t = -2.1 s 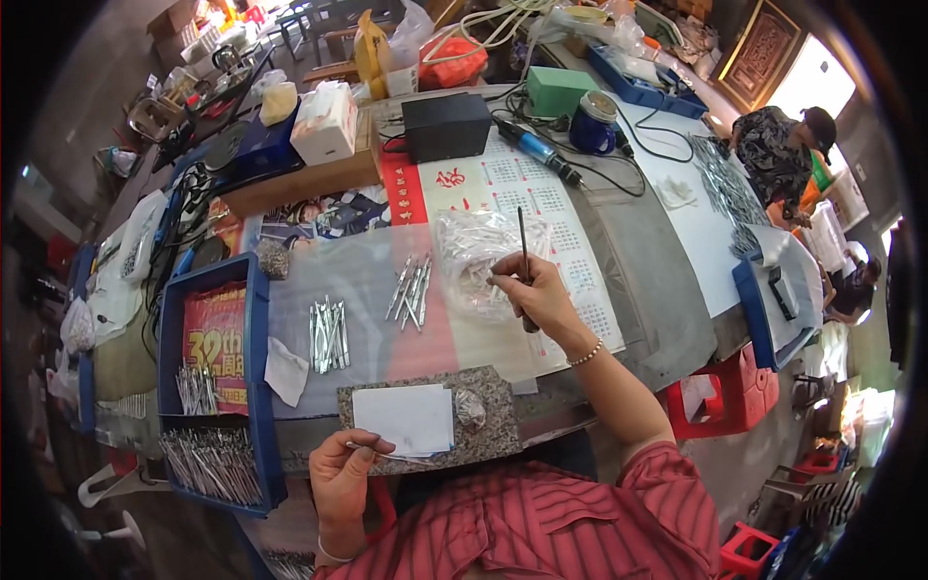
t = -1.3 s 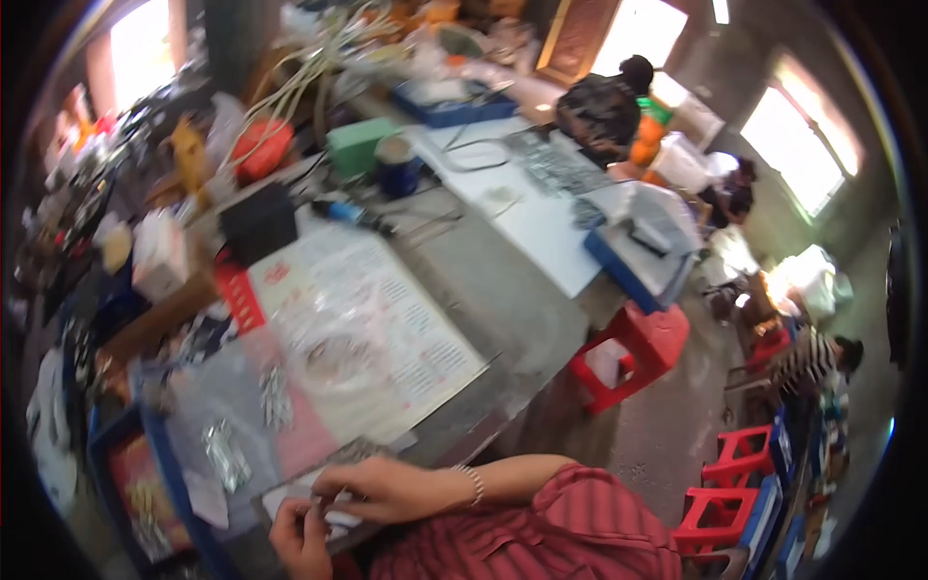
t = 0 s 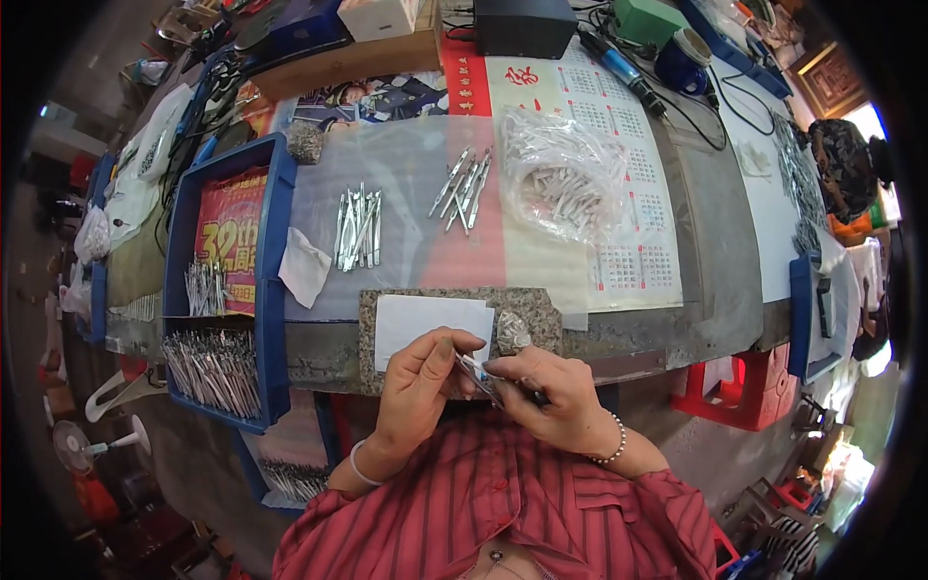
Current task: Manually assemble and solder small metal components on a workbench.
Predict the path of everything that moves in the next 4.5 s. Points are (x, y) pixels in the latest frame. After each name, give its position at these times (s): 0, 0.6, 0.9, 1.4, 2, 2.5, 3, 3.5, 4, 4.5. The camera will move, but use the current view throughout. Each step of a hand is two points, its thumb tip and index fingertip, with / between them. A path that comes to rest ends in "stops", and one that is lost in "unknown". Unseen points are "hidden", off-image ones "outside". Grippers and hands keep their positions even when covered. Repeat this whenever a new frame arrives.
dark long-handled tapping tool: (534, 393) (487, 434) (462, 457) (495, 391) (444, 395) (469, 358) (438, 395) (462, 390) (536, 371) (525, 375)
slim silver metal strip: (478, 380) (466, 380) (445, 412) (437, 363) (419, 362) (422, 362) (407, 363) (420, 364) (433, 360) (331, 260)
small white insert strip: (473, 364) (463, 375) (447, 412) hidden hidden hidden hidden hidden hidden hidden
left hand: (442, 342)/(477, 341) (444, 360)/(471, 361) (435, 412)/(442, 403) (402, 365)/(398, 357) (395, 368)/(389, 356) (396, 369)/(390, 358) (394, 369)/(389, 358) (394, 370)/(389, 359) (391, 365)/(386, 356) (314, 288)/(311, 286)
right hand: (506, 388)/(493, 366) (488, 408)/(477, 391) (482, 436)/(465, 416) (469, 402)/(461, 371) (412, 395)/(409, 366) (431, 360)/(431, 348) (402, 387)/(388, 359) (432, 380)/(428, 363) (515, 366)/(496, 380) (500, 391)/(499, 388)

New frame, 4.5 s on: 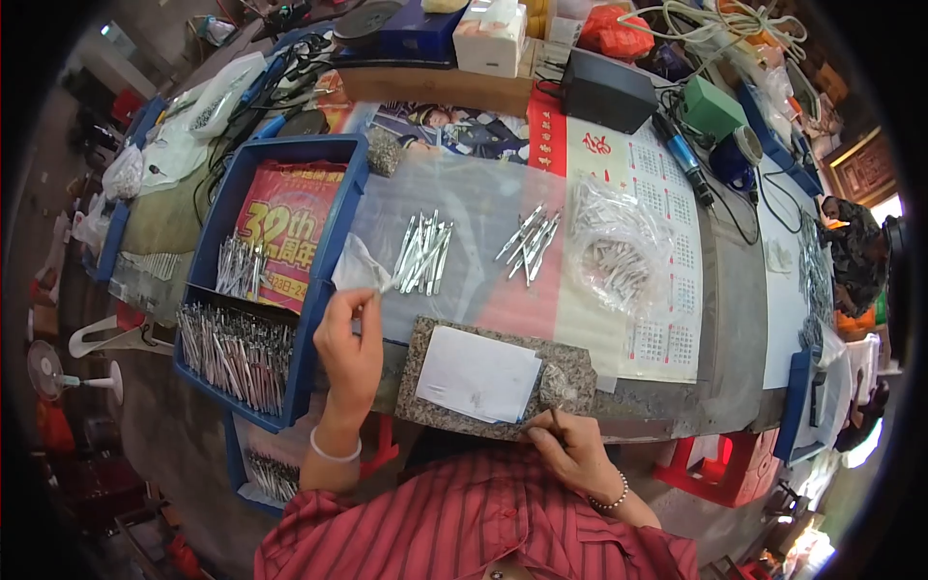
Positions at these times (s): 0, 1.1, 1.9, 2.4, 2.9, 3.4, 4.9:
dark long-handled tapping tool: (557, 423) (574, 423) (578, 425) (572, 415) (573, 418) (571, 415) (606, 267)
slim silver metal strip: (397, 278) (425, 264) hidden hidden hidden hidden hidden
slim silver metal strip: hidden (515, 233) (515, 233) (515, 233) (516, 228) (485, 207) (440, 419)
left hand: (373, 302)/(371, 299) (408, 297)/(407, 285) outside (497, 271)/(497, 258) (494, 242)/(485, 238) (467, 231)/(459, 230) (404, 396)/(420, 396)
right hand: (532, 435)/(530, 432) (550, 443)/(546, 444) (555, 440)/(551, 436) (553, 436)/(549, 435) (551, 435)/(550, 429) (552, 434)/(549, 429) (611, 282)/(609, 277)

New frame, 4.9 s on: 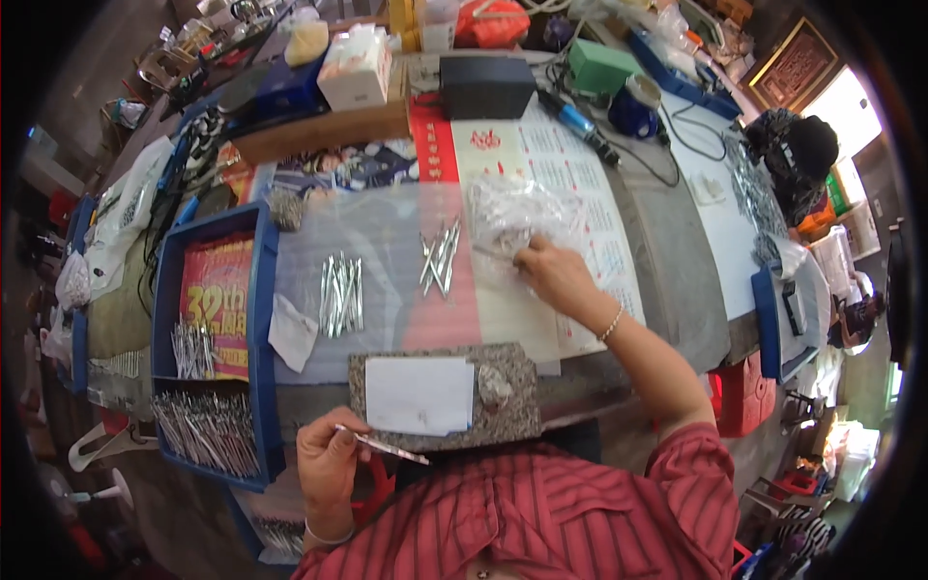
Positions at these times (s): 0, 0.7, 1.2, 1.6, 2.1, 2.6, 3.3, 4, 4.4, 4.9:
dark long-handled tapping tool: (519, 260) (531, 357) (545, 381) (531, 401) (510, 445) (496, 455) (475, 451) (443, 430) (413, 420) (445, 459)
slim silver metal strip: (384, 447) (482, 425) (471, 439) (468, 443) (462, 447) (457, 441) (420, 444) (404, 421) (394, 420) (406, 418)
small white insert strip: hidden (499, 411) (484, 416) (475, 421) (453, 426) (449, 429) hidden hidden hidden hidden
left hand: (348, 434)/(364, 430) (475, 407)/(485, 393) (460, 402)/(464, 404) (450, 408)/(456, 407) (424, 406)/(450, 407) (426, 408)/(451, 409) (394, 445)/(390, 438) (382, 426)/(374, 416) stops
right hand: (528, 272)/(526, 268) (502, 409)/(484, 370) (508, 418)/(500, 402) (496, 429)/(484, 414) (483, 444)/(466, 428) (481, 461)/(462, 435) (457, 465)/(441, 433) (409, 439)/(410, 422) (382, 430)/(383, 417) (391, 454)/(388, 426)

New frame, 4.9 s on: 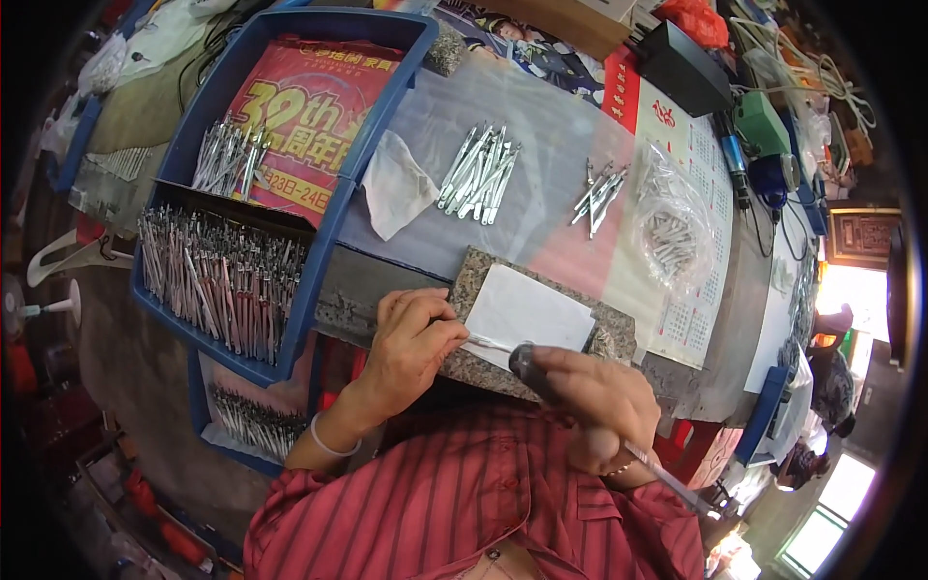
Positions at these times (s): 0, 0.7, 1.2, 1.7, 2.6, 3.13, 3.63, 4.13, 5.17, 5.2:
dark long-handled tapping tool: (609, 431) (631, 377) (639, 381) (610, 386) (564, 390) (563, 407) (589, 384) (613, 360) (618, 378) (618, 378)
slim silver metal strip: (496, 345) (512, 349) (506, 347) (526, 338) (520, 283) (474, 172) (517, 199) (517, 199) (506, 179) (507, 180)
small stack of white paper: (526, 318) (526, 318) (526, 318) (526, 318) (526, 318) (526, 318) (525, 316) (538, 322) (560, 327) (560, 327)
left hand: (454, 342)/(458, 331) (453, 339)/(456, 330) (440, 342)/(443, 336) (451, 337)/(452, 332) (450, 295)/(449, 287) (441, 176)/(435, 172) (511, 363)/(523, 327) (537, 373)/(550, 342) (489, 178)/(479, 168) (491, 184)/(480, 175)
right hand: (535, 405)/(531, 363) (608, 361)/(579, 361) (623, 379)/(599, 386) (587, 395)/(580, 394) (554, 406)/(549, 396) (555, 420)/(549, 406) (594, 377)/(620, 338) (598, 359)/(611, 351) (602, 383)/(610, 371) (601, 384)/(609, 371)

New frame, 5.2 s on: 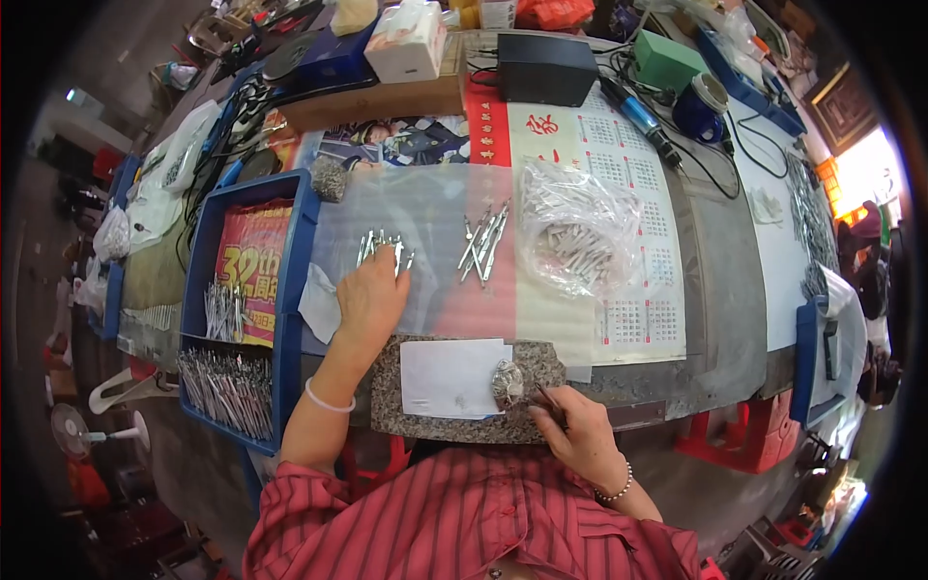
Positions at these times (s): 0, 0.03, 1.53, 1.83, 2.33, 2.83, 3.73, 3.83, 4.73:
dark long-handled tapping tool: (552, 405) (553, 405) (549, 412) (557, 416) (555, 371) (572, 344) (545, 259) (541, 257) (593, 375)
slim silver metal strip: hidden hidden (471, 238) (464, 230) (505, 400) (525, 370) (417, 414) (420, 415) (501, 427)
left hand: (398, 267)/(388, 262) (401, 272)/(390, 268) (462, 251)/(455, 245) (447, 256)/(435, 258) (485, 419)/(488, 423) (505, 406)/(510, 391) (372, 410)/(385, 399) (374, 410)/(387, 399) (493, 402)/(503, 398)
right hand: (535, 413)/(542, 400) (535, 414)/(542, 400) (537, 421)/(542, 407) (545, 424)/(548, 410) (528, 393)/(510, 378) (524, 382)/(526, 378) (579, 268)/(573, 263) (580, 268)/(574, 261) (535, 409)/(534, 384)

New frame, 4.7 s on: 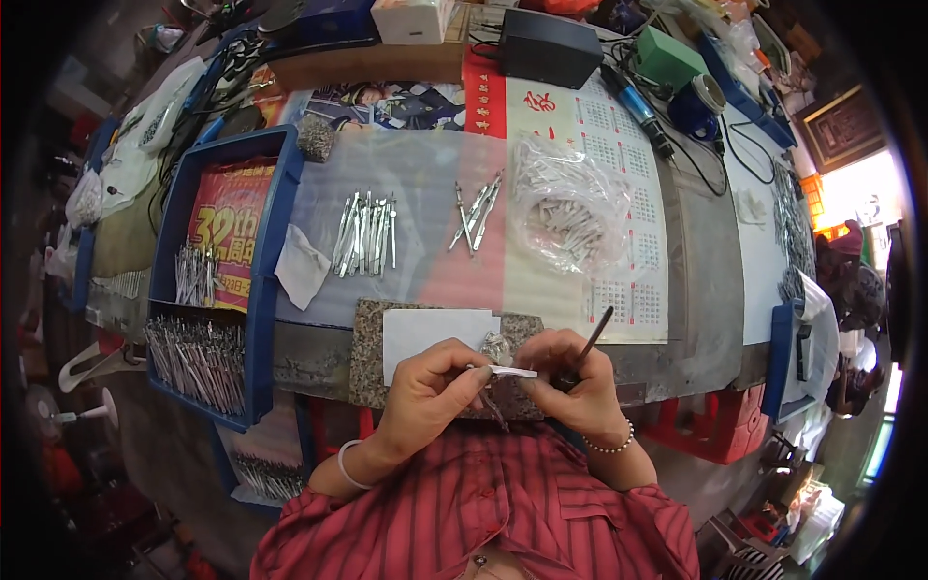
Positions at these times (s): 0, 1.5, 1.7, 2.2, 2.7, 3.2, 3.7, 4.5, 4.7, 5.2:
dark long-handled tapping tool: (586, 349) (472, 456) (451, 467) (492, 395) (469, 395) (430, 412) (431, 383) (532, 390) (523, 403) (502, 382)
slim silver metal strip: (490, 400) (448, 402) (432, 420) (430, 378) (422, 379) (410, 375) (398, 371) (434, 377) (429, 377) (425, 376)
small white insert strip: (512, 373) (445, 399) (434, 420) hidden hidden hidden hidden hidden hidden hidden
left hand: (483, 374)/(493, 370) (426, 383)/(443, 382) (425, 421)/(426, 411) (410, 382)/(404, 373) (405, 383)/(404, 372) (391, 380)/(388, 369) stops
right hand: (525, 382)/(525, 356) (473, 427)/(461, 414) (466, 442)/(450, 426) (474, 394)/(466, 371) (431, 396)/(434, 381) (389, 403)/(400, 382) (394, 389)/(397, 374) (503, 379)/(483, 373) (489, 394)/(477, 371) (463, 380)/(459, 370)

